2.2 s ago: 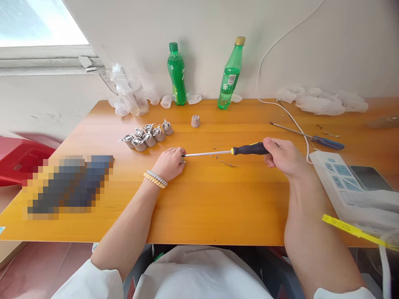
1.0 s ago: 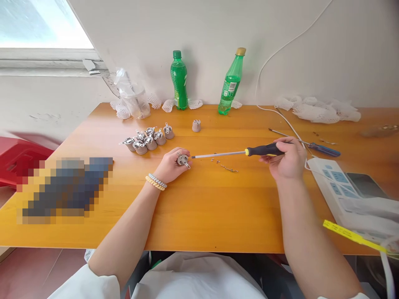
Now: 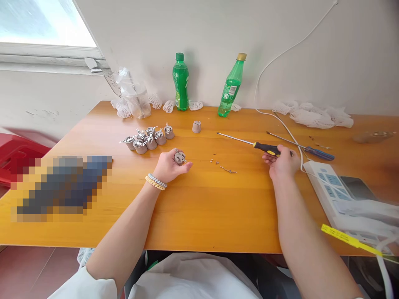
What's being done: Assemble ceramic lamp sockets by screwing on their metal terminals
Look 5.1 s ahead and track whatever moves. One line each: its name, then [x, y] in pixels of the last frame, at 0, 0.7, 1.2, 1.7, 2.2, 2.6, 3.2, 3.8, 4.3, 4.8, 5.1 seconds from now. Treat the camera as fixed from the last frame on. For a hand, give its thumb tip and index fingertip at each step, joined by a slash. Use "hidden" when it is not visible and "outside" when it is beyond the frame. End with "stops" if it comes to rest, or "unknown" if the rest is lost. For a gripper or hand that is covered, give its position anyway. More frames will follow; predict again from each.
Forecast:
black and yellow screwdriver: [257, 145] [244, 147] [236, 151] stops
ceramic lamp socket with metal bracket: [179, 158] [182, 158] [187, 158] [188, 158] [187, 161] [184, 161] [188, 167] [192, 170] [194, 175] [194, 173] [194, 179]
left hand: [192, 163]/[182, 159] [187, 164]/[182, 154] [191, 162]/[191, 153] [193, 164]/[187, 151] [190, 151]/[191, 156] [187, 150]/[187, 161] [189, 155]/[189, 162] [197, 158]/[192, 172] [199, 164]/[192, 177] [197, 162]/[198, 175] [197, 168]/[190, 178]
right hand: [278, 146]/[282, 149] [253, 153]/[262, 149] [243, 162]/[245, 155] [217, 163]/[214, 162] [212, 161]/[211, 164] [212, 162]/[210, 165] [195, 175]/[193, 177] [200, 171]/[198, 173] [199, 174]/[195, 175] [195, 185]/[196, 166] [188, 188]/[190, 174]

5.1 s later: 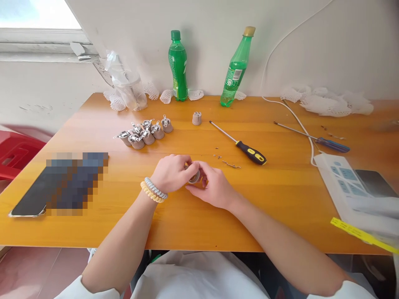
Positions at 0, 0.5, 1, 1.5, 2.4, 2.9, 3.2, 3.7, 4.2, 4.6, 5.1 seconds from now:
ceramic lamp socket with metal bracket: [195, 176] [203, 167] [195, 171] [201, 173] [198, 168] [196, 162] [201, 172] [190, 157] [177, 147] [177, 149] [190, 157]
left hand: [198, 164]/[190, 175] [200, 154]/[201, 158] [200, 156]/[197, 169] [182, 153]/[190, 146] [196, 173]/[206, 163] [200, 169]/[199, 160] [206, 176]/[201, 176] [198, 162]/[191, 168] [183, 143]/[180, 154] [176, 138]/[177, 148] [189, 146]/[189, 154]
right hand: [188, 186]/[190, 171] [193, 174]/[200, 160] [187, 186]/[195, 164] [199, 181]/[200, 170] [226, 156]/[223, 153] [224, 158]/[221, 157] [226, 157]/[223, 155] [227, 155]/[224, 155] [219, 148]/[215, 149] [220, 147]/[217, 153] [201, 161]/[199, 162]

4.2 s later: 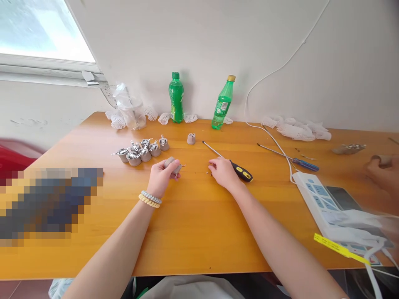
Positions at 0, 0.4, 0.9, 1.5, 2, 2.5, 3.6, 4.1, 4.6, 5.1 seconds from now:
ceramic lamp socket with metal bracket: [173, 165] [173, 167] [184, 175] [184, 173] [198, 181] stops
left hand: [179, 162]/[176, 171] [172, 157]/[172, 166] [184, 164]/[184, 172] [195, 174]/[188, 180] [205, 187]/[194, 176] [204, 185]/[191, 176] stops
right hand: [211, 166]/[207, 167] [211, 166]/[209, 171] [195, 178]/[192, 179] [198, 183]/[194, 184] [196, 178]/[199, 177] [200, 177]/[201, 175] [197, 178]/[199, 180] stops

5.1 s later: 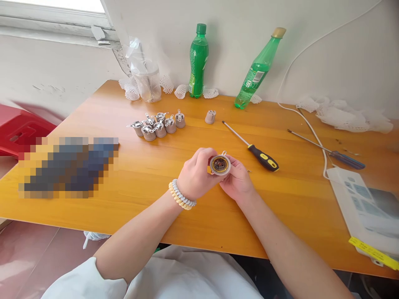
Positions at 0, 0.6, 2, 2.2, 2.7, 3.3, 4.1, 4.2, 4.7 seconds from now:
left hand: [226, 167]/[216, 157] [223, 165]/[215, 155] [222, 162]/[212, 152] [222, 163]/[212, 152] [222, 162]/[213, 151] [223, 163]/[213, 151] [217, 168]/[218, 150] stops
right hand: [221, 161]/[220, 159] [225, 156]/[220, 159] [225, 155]/[219, 155] [224, 156]/[219, 158] [228, 155]/[220, 157] [229, 154]/[221, 156] [223, 160]/[219, 159] stops

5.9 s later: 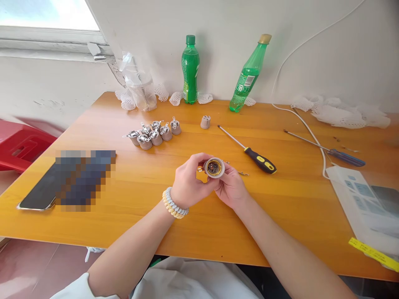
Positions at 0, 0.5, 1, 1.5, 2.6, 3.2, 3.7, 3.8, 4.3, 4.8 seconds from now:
ceramic lamp socket with metal bracket: [214, 168] [212, 166] [211, 165] [208, 161] [209, 164] [209, 164] [206, 162] [204, 160] [211, 164] [193, 163]
left hand: [215, 177]/[212, 161] [214, 172]/[209, 158] [213, 171]/[208, 158] [212, 170]/[204, 155] [211, 170]/[207, 158] [210, 170]/[207, 158] [212, 169]/[204, 156] [212, 169]/[203, 154] [219, 170]/[207, 157] [194, 170]/[196, 158]
right hand: [214, 169]/[215, 167] [215, 171]/[213, 168] [218, 167]/[213, 165] [217, 166]/[213, 165] [221, 166]/[212, 162] [220, 166]/[215, 164] [216, 163]/[212, 164] [215, 164]/[212, 166] [213, 167]/[213, 171] [217, 173]/[216, 176]

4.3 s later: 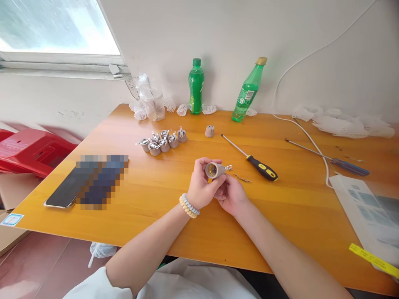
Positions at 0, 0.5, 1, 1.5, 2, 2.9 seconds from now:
ceramic lamp socket with metal bracket: [215, 170] [198, 169] [196, 180] stops
left hand: [222, 176]/[211, 164] [199, 176]/[201, 165] [196, 194]/[192, 166] [75, 204]/[63, 192] [201, 199]/[194, 164] [83, 187]/[69, 180]
right hand: [217, 173]/[217, 176] [221, 179]/[220, 182] [221, 180]/[220, 183] [218, 182]/[218, 185] [215, 183]/[218, 186] [214, 181]/[212, 185]

